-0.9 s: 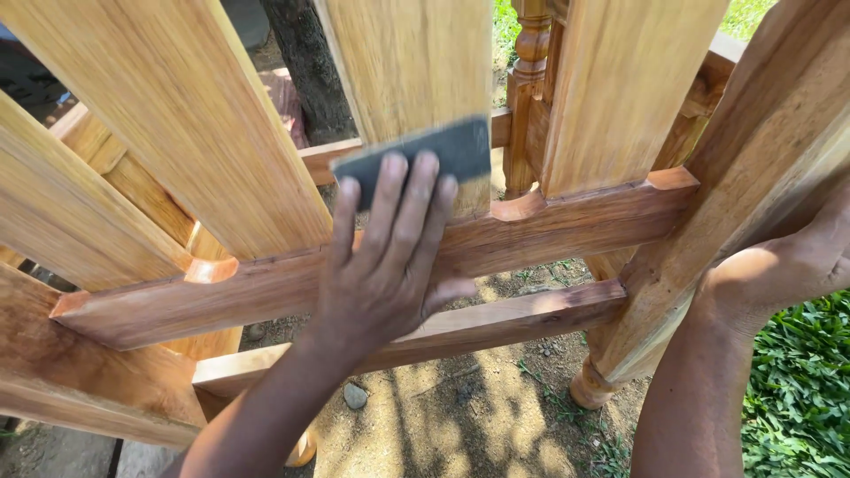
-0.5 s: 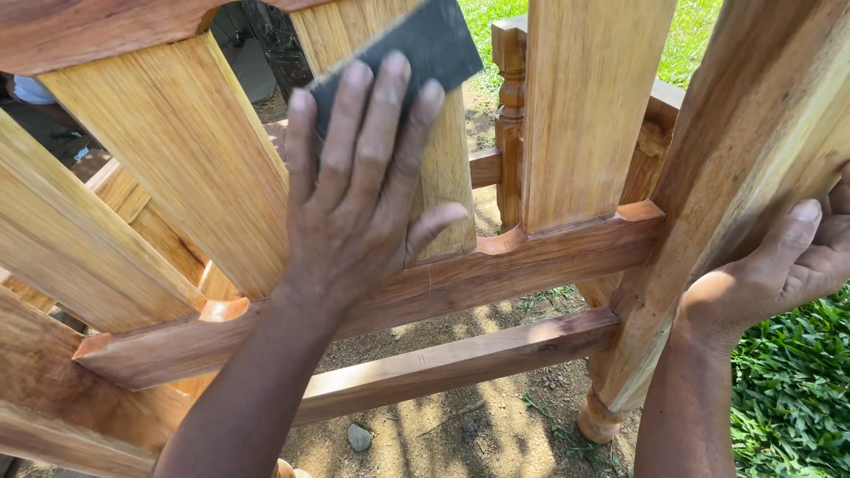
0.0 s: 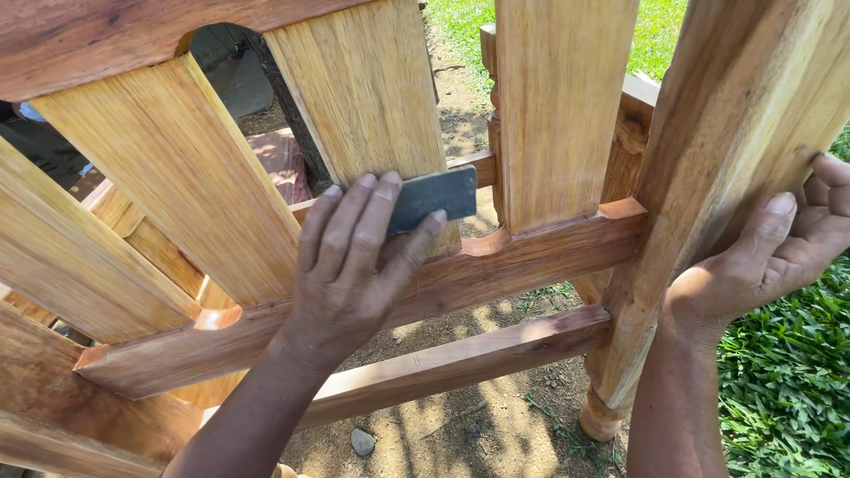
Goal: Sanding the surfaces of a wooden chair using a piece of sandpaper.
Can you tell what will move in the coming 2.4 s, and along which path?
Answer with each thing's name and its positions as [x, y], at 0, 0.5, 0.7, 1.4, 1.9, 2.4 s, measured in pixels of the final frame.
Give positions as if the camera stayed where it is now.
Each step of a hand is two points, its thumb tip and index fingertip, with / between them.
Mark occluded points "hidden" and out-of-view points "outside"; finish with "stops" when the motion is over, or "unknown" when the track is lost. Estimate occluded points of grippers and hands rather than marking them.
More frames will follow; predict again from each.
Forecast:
dark gray folded sandpaper: [409, 204] [489, 205] [526, 198] [543, 198] [544, 31] [540, 19]
left hand: [417, 255]/[438, 216] [480, 237]/[512, 192] [520, 232]/[549, 191] [570, 261]/[572, 203] [614, 209]/[565, 60] [598, 204]/[561, 48]
right hand: [780, 209]/[812, 172] [794, 204]/[817, 172] [797, 202]/[820, 172] [791, 202]/[817, 172] stops

